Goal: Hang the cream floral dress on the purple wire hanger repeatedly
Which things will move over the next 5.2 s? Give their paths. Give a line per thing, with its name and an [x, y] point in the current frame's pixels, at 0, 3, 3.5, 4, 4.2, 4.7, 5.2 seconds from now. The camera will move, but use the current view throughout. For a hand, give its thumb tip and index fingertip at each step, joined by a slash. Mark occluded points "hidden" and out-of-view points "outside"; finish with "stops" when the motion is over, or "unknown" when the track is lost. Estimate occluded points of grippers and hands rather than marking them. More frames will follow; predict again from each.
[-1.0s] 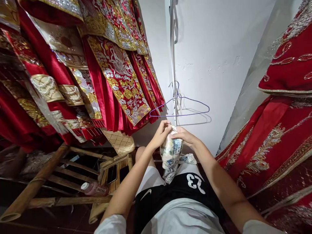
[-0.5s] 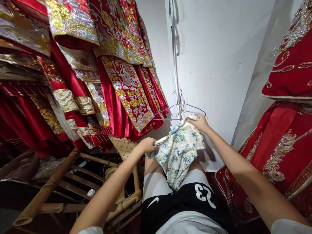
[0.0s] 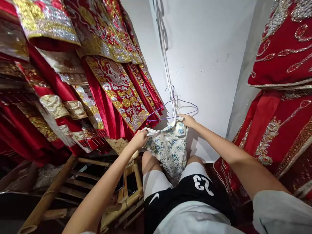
cream floral dress: [171, 147] [158, 162] [164, 145] [167, 137] [169, 136] [169, 136] [172, 134]
right hand: [181, 121]/[177, 114] [174, 145]/[163, 123] [223, 132]/[222, 135] [174, 152]/[181, 155] [176, 150]/[178, 153] [178, 150]/[180, 154] [173, 131]/[174, 134]

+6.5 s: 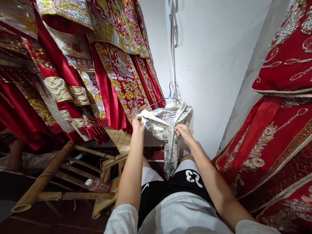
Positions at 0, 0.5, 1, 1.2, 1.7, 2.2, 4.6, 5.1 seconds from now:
cream floral dress: [168, 130] [176, 134] [181, 151] [181, 156] [174, 143] [175, 137] [176, 119] [146, 149]
left hand: [140, 115]/[140, 114] [152, 133]/[153, 135] [179, 136]/[181, 134] [173, 131]/[178, 129] [161, 143]/[156, 146] [159, 121]/[157, 124] unknown
right hand: [174, 128]/[176, 132] [175, 147]/[179, 150] [182, 127]/[177, 133] [171, 138]/[172, 136] [183, 118]/[177, 111] [190, 115]/[194, 118] [201, 85]/[189, 90] [174, 132]/[168, 113]

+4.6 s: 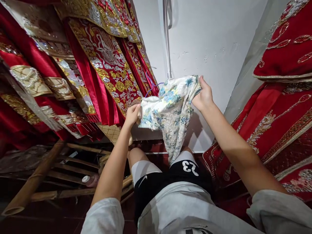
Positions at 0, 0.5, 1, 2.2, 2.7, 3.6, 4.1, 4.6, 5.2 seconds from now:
cream floral dress: [172, 112] [141, 144] [163, 124] [169, 124] [168, 122] [172, 127] [167, 122] [167, 119] [167, 127]
purple wire hanger: hidden hidden [169, 92] [164, 99] stops
right hand: [199, 72]/[185, 79] [170, 125]/[163, 105] [192, 110]/[194, 96] [176, 134]/[178, 141] [173, 132]/[173, 138] [172, 98]/[175, 105] [173, 119]/[175, 124] [170, 124]/[172, 131] [171, 136]/[173, 144]

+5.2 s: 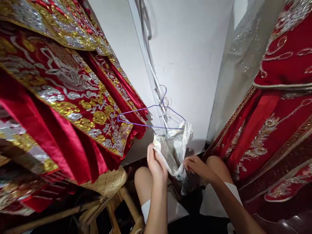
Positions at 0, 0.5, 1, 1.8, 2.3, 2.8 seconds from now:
cream floral dress: [175, 151] [195, 162] [189, 180] [176, 160] [177, 150] [181, 140]
left hand: [152, 146]/[155, 148] [236, 170]/[241, 173] [184, 168]/[192, 175] [155, 168]/[152, 174] [147, 126]/[151, 122] [148, 121]/[152, 120]

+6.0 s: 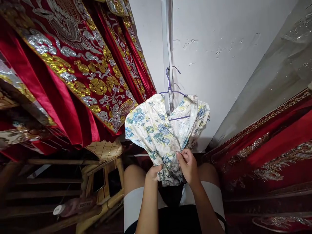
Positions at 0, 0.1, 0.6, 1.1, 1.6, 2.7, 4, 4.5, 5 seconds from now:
cream floral dress: [167, 135] [167, 136] [171, 136] [174, 135] [173, 135] [170, 131] [171, 141] [171, 144] [187, 172]
left hand: [166, 160]/[170, 153] [169, 159]/[172, 154] [155, 152]/[151, 149] [178, 162]/[179, 165] [176, 167]/[178, 169] [165, 100]/[165, 105] [143, 150]/[148, 150] [150, 154]/[155, 157] [182, 155]/[194, 149]
right hand: [177, 152]/[181, 158] [178, 151]/[181, 157] [183, 153]/[181, 157] [173, 132]/[177, 140] [173, 101]/[178, 106] [170, 113]/[172, 118] unknown

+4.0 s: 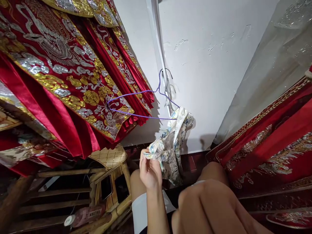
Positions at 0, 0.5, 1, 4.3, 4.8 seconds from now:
cream floral dress: [171, 143] [170, 146] [190, 173] [179, 123] [141, 185]
purple wire hanger: [150, 105] [150, 105] [150, 105] [150, 94] [127, 166]
left hand: [144, 155]/[149, 154] [150, 159]/[156, 161] [183, 156]/[194, 149] [130, 128]/[128, 118] [137, 132]/[142, 139]

